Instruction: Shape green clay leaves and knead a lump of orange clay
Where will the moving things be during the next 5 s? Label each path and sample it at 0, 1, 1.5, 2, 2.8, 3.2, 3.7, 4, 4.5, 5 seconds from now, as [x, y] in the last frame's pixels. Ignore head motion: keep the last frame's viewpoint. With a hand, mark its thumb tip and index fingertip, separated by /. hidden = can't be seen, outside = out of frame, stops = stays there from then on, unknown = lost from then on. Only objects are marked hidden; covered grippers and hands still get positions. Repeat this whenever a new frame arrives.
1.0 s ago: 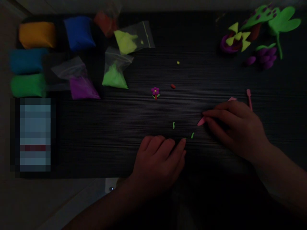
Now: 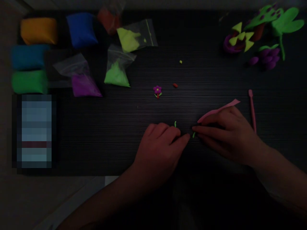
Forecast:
left hand: [184, 143]/[190, 137] [182, 147]/[187, 141] [183, 148]/[188, 141] [182, 148]/[188, 140] [182, 150]/[188, 142] [183, 151]/[189, 142] [184, 151]/[189, 142] stops
right hand: [204, 137]/[194, 130] [201, 141]/[193, 136] [198, 140]/[191, 135] [197, 141]/[191, 134] [196, 140]/[191, 133] [197, 141]/[191, 132] [201, 148]/[193, 142] [201, 149]/[191, 143] stops

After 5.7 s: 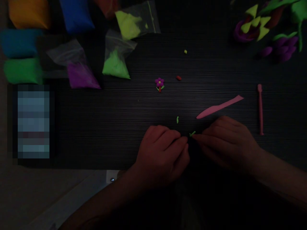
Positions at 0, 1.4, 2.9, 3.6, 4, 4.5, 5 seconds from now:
small green clay leaf: [190, 134] [193, 130] [195, 131] [189, 132] [192, 135] [192, 137] [198, 141]
small green clay leaf: [193, 133] [195, 130] [196, 131] [191, 131] [193, 135] [193, 137] [199, 139]
left hand: [184, 148]/[188, 142] [187, 150]/[192, 139] [189, 144]/[191, 137] [189, 137]/[189, 136] [190, 138]/[191, 139] [191, 141]/[192, 139] [193, 144]/[196, 140]
right hand: [202, 147]/[194, 139] [207, 139]/[203, 133] [206, 137]/[199, 131] [199, 140]/[193, 133] [202, 142]/[198, 134] [202, 142]/[196, 138] [201, 142]/[198, 138]

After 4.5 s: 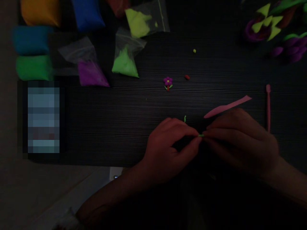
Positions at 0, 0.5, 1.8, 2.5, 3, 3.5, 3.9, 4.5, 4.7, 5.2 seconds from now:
small green clay leaf: [201, 136] [207, 139] [206, 139] [206, 142] [205, 142] [205, 140] [205, 141] [207, 140] stops
small green clay leaf: [202, 135] [208, 138] [207, 136] [206, 141] [206, 141] [205, 139] [206, 139] [209, 141] stops
left hand: [200, 139]/[200, 137] [202, 143]/[205, 138] [200, 141]/[206, 138] [204, 147]/[205, 144] [204, 146]/[205, 146] [202, 145]/[206, 145] [203, 144]/[206, 144] [202, 143]/[205, 141] [204, 145]/[208, 142] [205, 144]/[208, 142]
right hand: [209, 141]/[205, 136] [209, 141]/[207, 136] [210, 139]/[209, 139] [212, 144]/[208, 142] [209, 144]/[207, 146] [209, 144]/[208, 146] [210, 145]/[210, 144] [210, 147]/[209, 137] [209, 146]/[209, 138] [211, 143]/[210, 140]

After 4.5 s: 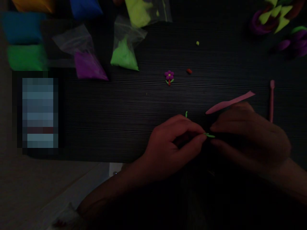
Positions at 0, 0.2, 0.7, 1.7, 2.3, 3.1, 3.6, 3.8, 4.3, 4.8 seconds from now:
right hand: [211, 142]/[212, 132] [210, 142]/[211, 133] [213, 139]/[212, 135] [213, 137]/[213, 136] [216, 138]/[214, 134] [215, 136]/[214, 134] [211, 139]/[212, 137] stops

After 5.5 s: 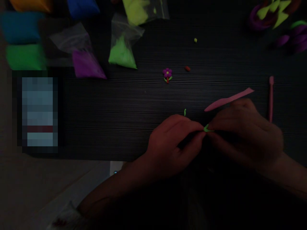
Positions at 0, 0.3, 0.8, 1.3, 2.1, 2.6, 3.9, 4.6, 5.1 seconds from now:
small green clay leaf: [206, 128] [193, 124] [194, 122] stops
small green clay leaf: [208, 130] [195, 126] [197, 121] stops
small green clay strip: [185, 112] [185, 112] [185, 114] [190, 122] [192, 123] hidden [202, 126] [189, 132] [188, 132]
left hand: [203, 136]/[205, 132] [187, 125]/[191, 122] [183, 117]/[187, 109] [184, 125]/[188, 121] [188, 126]/[188, 123] [196, 132]/[198, 129] [166, 110]/[172, 101] [170, 111]/[172, 106] [171, 111]/[173, 107]
right hand: [210, 134]/[209, 131] [203, 130]/[197, 123] [207, 127]/[201, 118] [210, 124]/[204, 115] [211, 123]/[206, 115] [205, 134]/[202, 128] [208, 131]/[205, 126] [198, 138]/[196, 130] [198, 143]/[191, 135]

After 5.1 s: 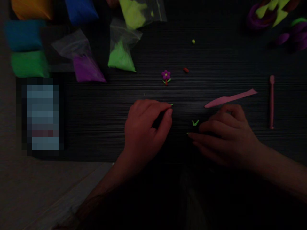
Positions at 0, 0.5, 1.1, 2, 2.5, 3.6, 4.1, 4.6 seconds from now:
left hand: [170, 113]/[172, 109] [170, 113]/[172, 109] [170, 114]/[172, 109] [173, 115]/[174, 111] [174, 116]/[175, 111] [174, 116]/[176, 112] [175, 117]/[178, 113] [176, 117]/[178, 113]
right hand: [198, 144]/[191, 136] [201, 142]/[194, 136] [198, 139]/[192, 132] stops

